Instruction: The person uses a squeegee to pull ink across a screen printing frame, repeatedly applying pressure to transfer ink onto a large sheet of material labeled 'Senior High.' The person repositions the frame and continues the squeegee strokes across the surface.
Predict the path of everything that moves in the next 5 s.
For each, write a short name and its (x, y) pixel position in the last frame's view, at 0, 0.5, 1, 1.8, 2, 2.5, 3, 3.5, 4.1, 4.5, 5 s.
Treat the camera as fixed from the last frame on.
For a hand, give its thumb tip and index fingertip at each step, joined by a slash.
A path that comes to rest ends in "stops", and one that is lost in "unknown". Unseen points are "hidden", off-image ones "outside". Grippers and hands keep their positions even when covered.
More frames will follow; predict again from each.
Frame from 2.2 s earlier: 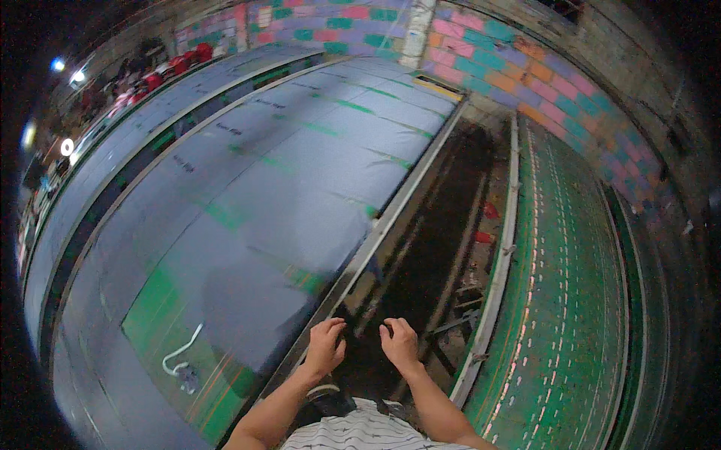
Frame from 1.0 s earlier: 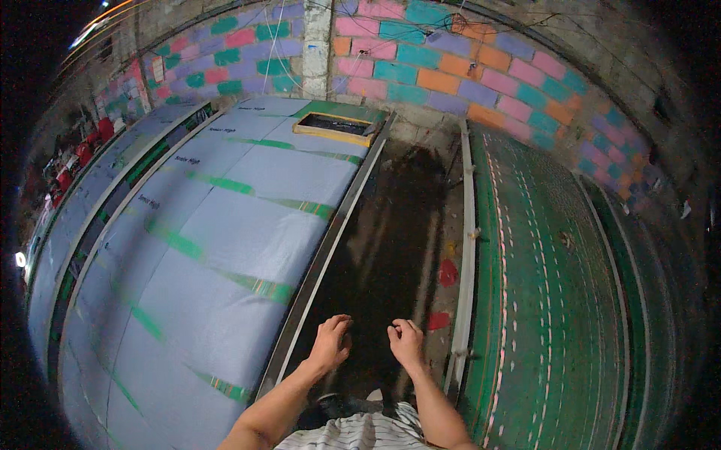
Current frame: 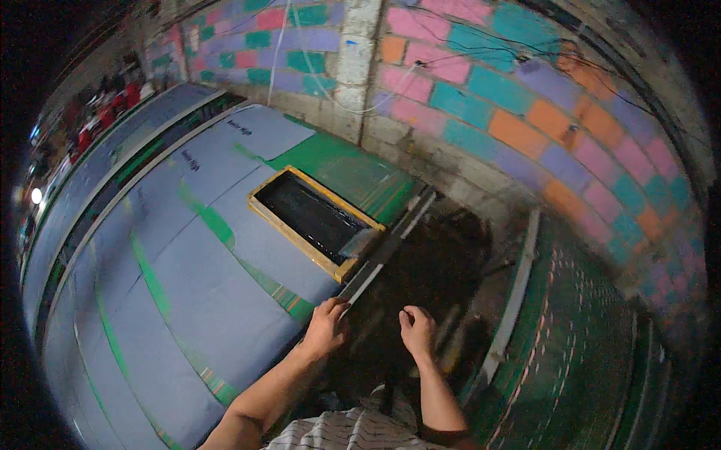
yellow wooden screen printing frame: (315, 220) (315, 220) (311, 219) (310, 225) (310, 225) (310, 223) (311, 222) (311, 218) (305, 220) (296, 233) (293, 233)
left hand: (341, 328)/(347, 306) (324, 270)/(317, 254) (308, 265)/(289, 261) (309, 268)/(290, 267) (308, 268)/(290, 267) (308, 266)/(291, 266) (308, 264)/(291, 263) (305, 257)/(289, 256) (305, 268)/(288, 265) (303, 282)/(285, 280) (299, 276)/(283, 276)
right hand: (402, 312)/(406, 307) (379, 223)/(379, 222) (351, 223)/(353, 217) (345, 228)/(348, 223) (345, 229)/(348, 223) (345, 229)/(349, 224) (345, 230)/(351, 226) (345, 223)/(351, 220) (344, 225)/(347, 220) (336, 233)/(341, 228) (329, 229)/(334, 225)

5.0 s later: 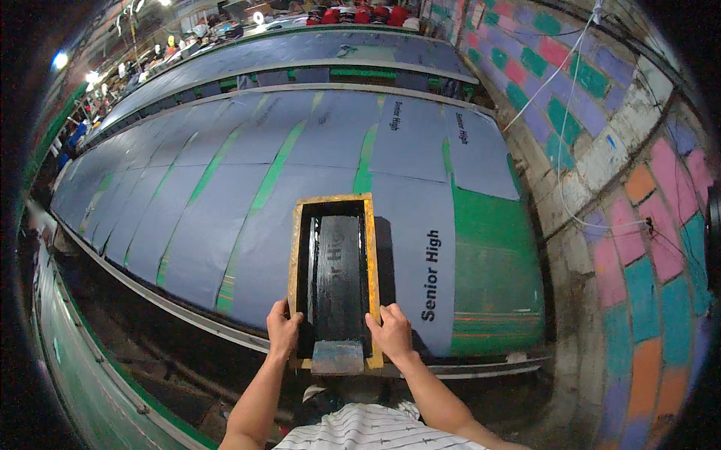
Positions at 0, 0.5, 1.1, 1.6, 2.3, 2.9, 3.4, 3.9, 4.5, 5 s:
yellow wooden screen printing frame: (336, 280) (326, 273) (326, 269) (328, 270) stops
small ink-stained squeegee: (338, 358) (319, 349) (319, 342) (319, 341) (310, 338) (317, 326) (321, 330) (337, 249) (344, 206) (334, 257)
left hand: (300, 314)/(292, 298) (287, 301)/(281, 285) (289, 293)/(284, 279) (291, 293)/(285, 279) (290, 293)/(285, 279) (295, 287)/(290, 268) (293, 289)/(290, 269) stops
right hand: (369, 315)/(380, 316) (351, 312)/(363, 315) (350, 308)/(362, 312) (350, 309)/(363, 310) (311, 346)/(322, 322) (323, 334)/(319, 325) (331, 339)/(323, 327) (346, 255)/(338, 247) (352, 208)/(349, 203) (343, 262)/(340, 258)

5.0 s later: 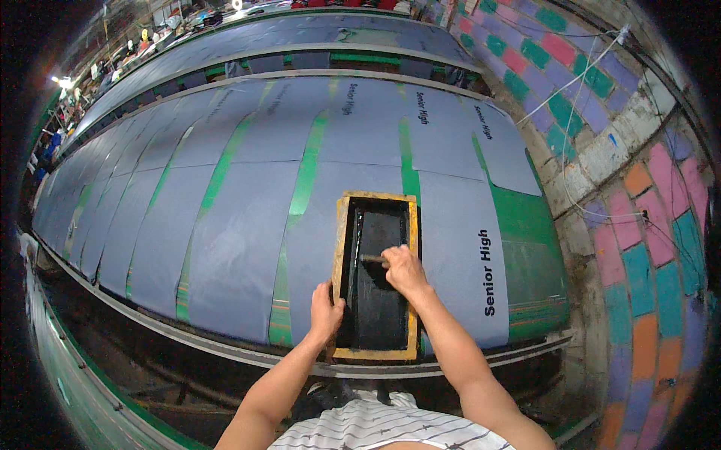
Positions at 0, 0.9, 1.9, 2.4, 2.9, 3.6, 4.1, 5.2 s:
yellow wooden screen printing frame: (377, 274) (380, 278) (379, 268) (379, 265) (341, 256) (266, 257) (269, 262) (268, 265)
small ink-stained squeegee: (380, 260) (382, 347) (377, 346) (380, 347) (344, 341) (262, 329) stops
left hand: (341, 301)/(332, 280) (340, 298)/(332, 279) (338, 297)/(327, 277) (339, 299)/(329, 276) (301, 291)/(290, 268) (236, 282)/(231, 263) (240, 285)/(234, 267) (240, 285)/(236, 267)
right hand: (391, 265)/(388, 261) (404, 331)/(414, 318) (406, 317)/(414, 316) (407, 318)/(416, 316) (373, 310)/(385, 306) (290, 304)/(302, 307) (290, 307)/(301, 309) (283, 310)/(300, 304)

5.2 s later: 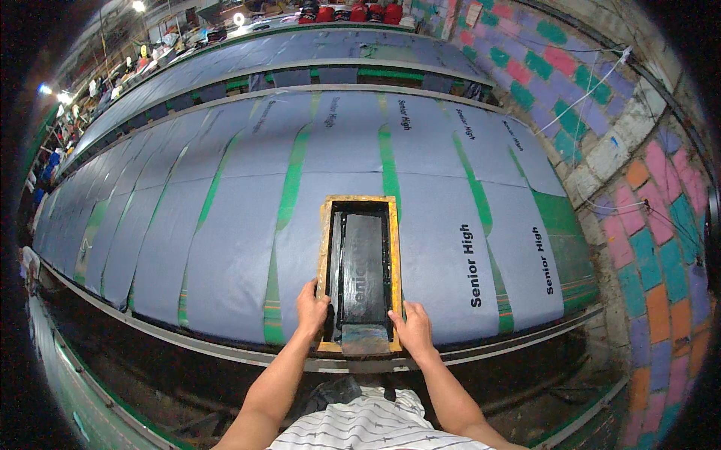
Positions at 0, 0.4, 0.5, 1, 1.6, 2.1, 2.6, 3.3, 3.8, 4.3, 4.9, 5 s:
small ink-stained squeegee: (365, 340) (363, 334) (362, 329) (366, 331) (365, 236) (364, 229) (362, 206) (354, 220) (359, 229) (363, 299) (363, 342) (363, 342)
right hand: (387, 315)/(400, 307) (372, 347)/(368, 332) (370, 338)/(369, 327) (378, 338)/(371, 328) (374, 242)/(370, 237) (372, 235)/(370, 230) (367, 210)/(368, 207) (367, 220)/(358, 214) (373, 237)/(371, 233) (377, 304)/(372, 299) (366, 354)/(366, 337) (367, 345)/(374, 326)

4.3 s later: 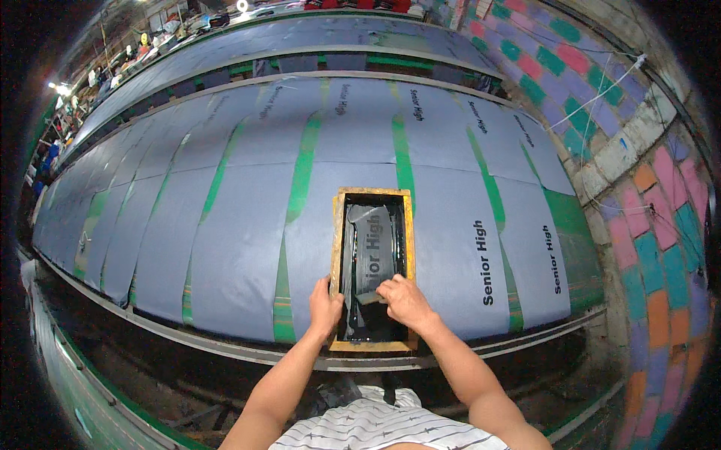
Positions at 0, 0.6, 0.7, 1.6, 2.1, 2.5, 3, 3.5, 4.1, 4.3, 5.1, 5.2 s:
yellow wooden screen printing frame: (374, 268) (374, 269) (375, 269) (373, 262) (357, 258) (282, 255) (258, 261) (258, 262) (261, 263) stops
small ink-stained squeegee: (375, 296) (375, 340) (376, 340) (375, 338) (364, 338) (285, 330) (261, 331) (261, 331) (262, 331) (262, 331) (259, 317) (259, 322)
left hand: (338, 295)/(330, 277) (338, 292)/(330, 274) (338, 292)/(331, 274) (336, 293)/(327, 273) (320, 291)/(311, 269) (249, 283)/(244, 262) (230, 285)/(226, 265) (231, 286)/(227, 267) (233, 285)/(229, 267) stops
right hand: (390, 302)/(385, 296) (379, 352)/(379, 336) (380, 344)/(387, 325) (405, 306)/(413, 306) (393, 302)/(402, 304) (313, 299)/(325, 301) (284, 300)/(296, 303) (284, 302)/(296, 304) (284, 303)/(297, 304) (284, 302)/(298, 304) (259, 328)/(257, 320) (261, 334)/(258, 325)

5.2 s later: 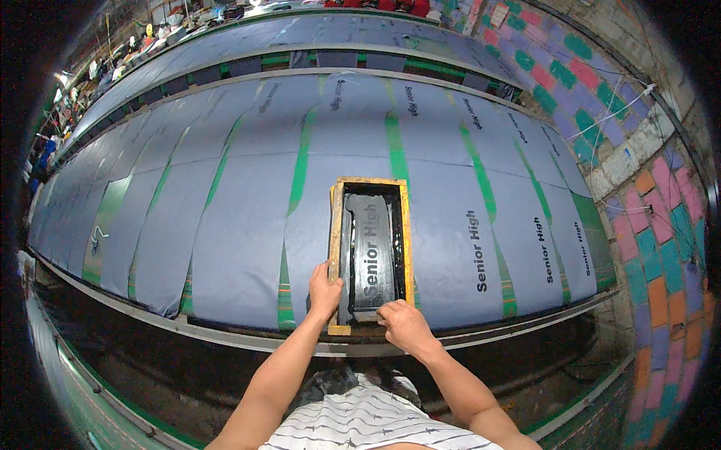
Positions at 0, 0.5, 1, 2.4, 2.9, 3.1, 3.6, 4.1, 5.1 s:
yellow wooden screen printing frame: (372, 254) (373, 255) (372, 258) (371, 256) (372, 256) (371, 255) (371, 253) (347, 243) (265, 250)
small ink-stained squeegee: (373, 316) (370, 302) (372, 223) (374, 315) (376, 324) (376, 324) (376, 326) (350, 324) (259, 320)
left hand: (337, 279)/(329, 261) (339, 282)/(331, 265) (338, 288)/(330, 269) (338, 283)/(329, 265) (336, 281)/(329, 263) (335, 280)/(326, 262) (336, 281)/(327, 262) (311, 276)/(303, 254) (235, 275)/(231, 256)
right hand: (387, 327)/(385, 318) (381, 317)/(374, 300) (381, 232)/(378, 227) (387, 324)/(379, 311) (398, 310)/(411, 294) (406, 288)/(417, 284) (402, 291)/(409, 291) (383, 288)/(391, 285) (291, 288)/(304, 289)

